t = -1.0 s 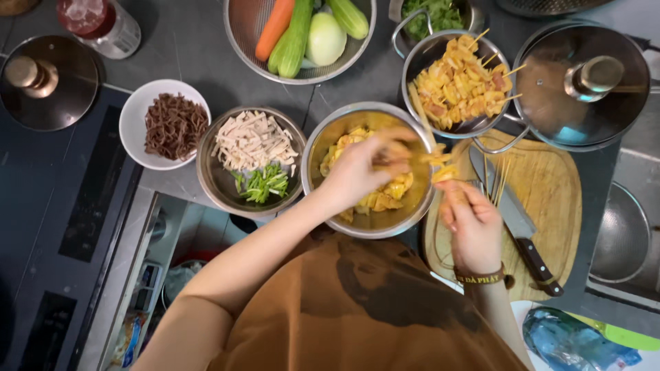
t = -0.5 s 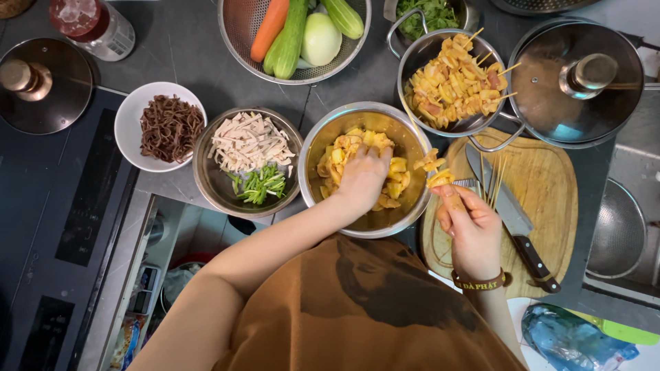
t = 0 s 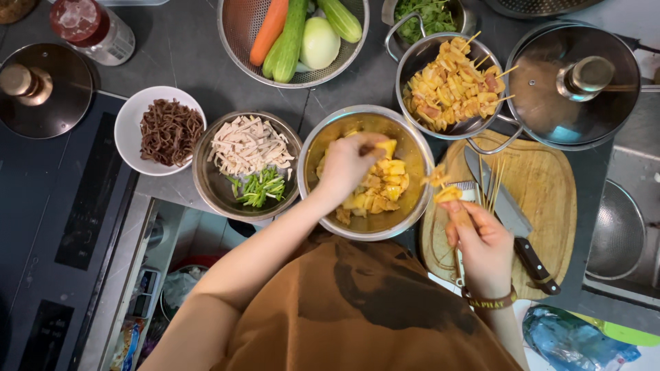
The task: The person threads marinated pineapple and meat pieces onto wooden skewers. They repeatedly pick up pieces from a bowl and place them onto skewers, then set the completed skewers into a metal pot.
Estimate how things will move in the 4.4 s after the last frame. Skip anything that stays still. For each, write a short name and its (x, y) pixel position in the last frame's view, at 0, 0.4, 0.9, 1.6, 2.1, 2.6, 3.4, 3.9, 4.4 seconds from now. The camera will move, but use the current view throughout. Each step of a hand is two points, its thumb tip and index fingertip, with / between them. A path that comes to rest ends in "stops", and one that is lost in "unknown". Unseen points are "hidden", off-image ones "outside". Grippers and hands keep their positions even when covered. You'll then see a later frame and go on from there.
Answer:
wooden skewer with marinated pieces: (438, 180) (419, 189) (420, 193) (421, 199) (417, 196) (414, 190) (438, 156) (425, 182) (420, 202)
yellow pineapple piece: (387, 148) (376, 137) (367, 146) (372, 151) (377, 150) (400, 154) (441, 160) (428, 185) (424, 206)
left hand: (389, 158)/(388, 145) (376, 145)/(368, 134) (363, 153)/(361, 143) (375, 158)/(372, 151) (370, 151)/(377, 141) (375, 154)/(387, 139) (357, 157)/(355, 151) (363, 177)/(370, 173) (366, 143)/(366, 134)
right hand: (451, 204)/(442, 201) (439, 216)/(433, 212) (440, 218)/(434, 213) (437, 222)/(432, 221) (432, 218)/(426, 219) (425, 205)/(415, 206) (451, 176)/(440, 174) (440, 203)/(430, 201) (439, 225)/(429, 225)

